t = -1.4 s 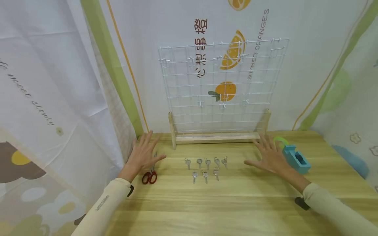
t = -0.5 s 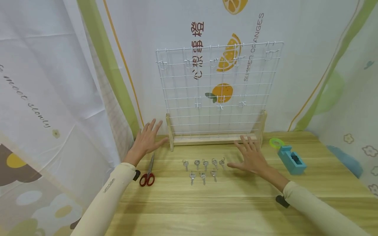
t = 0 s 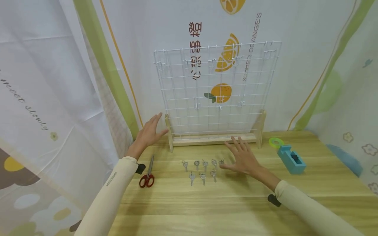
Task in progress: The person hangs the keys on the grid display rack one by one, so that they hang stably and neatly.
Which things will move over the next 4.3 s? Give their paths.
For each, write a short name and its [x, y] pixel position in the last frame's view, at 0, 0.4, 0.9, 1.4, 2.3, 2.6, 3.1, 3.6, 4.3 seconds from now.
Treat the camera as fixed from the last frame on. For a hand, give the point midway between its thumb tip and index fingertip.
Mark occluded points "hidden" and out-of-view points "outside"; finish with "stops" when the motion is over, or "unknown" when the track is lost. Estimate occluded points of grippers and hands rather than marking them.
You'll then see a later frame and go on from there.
silver key: [185, 166] [185, 166] [185, 166] [185, 166] [185, 166] [185, 166] [185, 166] [184, 165] [180, 153]
left hand: [164, 122] [162, 115] [164, 111] [166, 111] [168, 115] stops
right hand: [224, 155] [216, 155] [206, 154] [200, 154] [189, 161] [186, 161] [183, 162] [184, 162] [179, 147]

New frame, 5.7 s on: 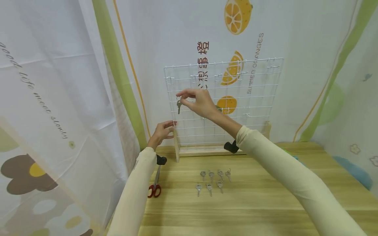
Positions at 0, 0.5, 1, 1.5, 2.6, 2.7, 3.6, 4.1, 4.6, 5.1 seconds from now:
silver key: [179, 106] [173, 90] [167, 87] [168, 88] [171, 84] stops
right hand: [179, 98] [173, 81] [167, 78] [166, 79] [177, 93] [179, 95] [194, 116] [203, 131] [205, 142] [207, 154]

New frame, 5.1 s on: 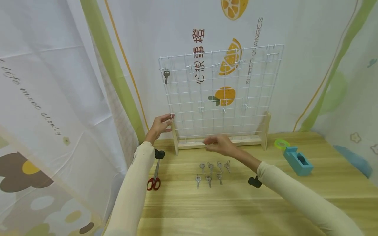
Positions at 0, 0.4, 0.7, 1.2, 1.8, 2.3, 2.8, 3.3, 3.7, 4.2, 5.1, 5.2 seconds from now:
silver key: [202, 167] [202, 167] [202, 167] [202, 167] [201, 168] [201, 167] [199, 165] [199, 156] [199, 145] [199, 132] [193, 111] [192, 107]
right hand: [205, 147] [204, 156] [203, 163] [203, 168] [201, 169] [201, 165] [199, 160] [199, 150] [199, 139] [199, 124] [193, 101] [193, 96]

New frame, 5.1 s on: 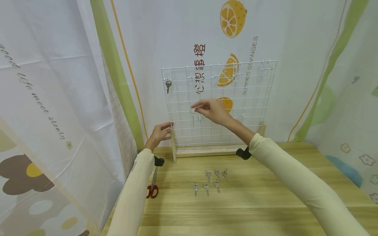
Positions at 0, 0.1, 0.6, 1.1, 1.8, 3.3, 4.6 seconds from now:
silver key: [193, 119] [192, 114] [193, 96] [191, 87] stops
right hand: [194, 109] [193, 104] [194, 85] [193, 76] [193, 80] [205, 113] [211, 150]

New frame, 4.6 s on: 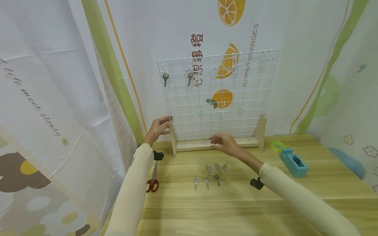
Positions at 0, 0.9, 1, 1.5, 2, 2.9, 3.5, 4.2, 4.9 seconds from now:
silver key: [209, 169] [209, 169] [209, 169] [209, 169] [208, 168] [209, 164] [211, 151] [214, 131] [212, 111]
right hand: [210, 145] [207, 163] [206, 165] [205, 167] [206, 166] [209, 159] [211, 144] [214, 125] [213, 102]

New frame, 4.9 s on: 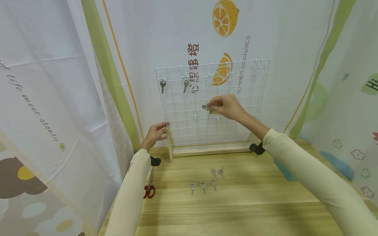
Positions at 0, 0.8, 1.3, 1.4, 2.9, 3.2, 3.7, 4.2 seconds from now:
silver key: [209, 116] [212, 91] [212, 84] [211, 84] stops
right hand: [209, 107] [213, 82] [212, 73] [212, 73] [214, 89] [217, 102] [220, 124] [219, 139]

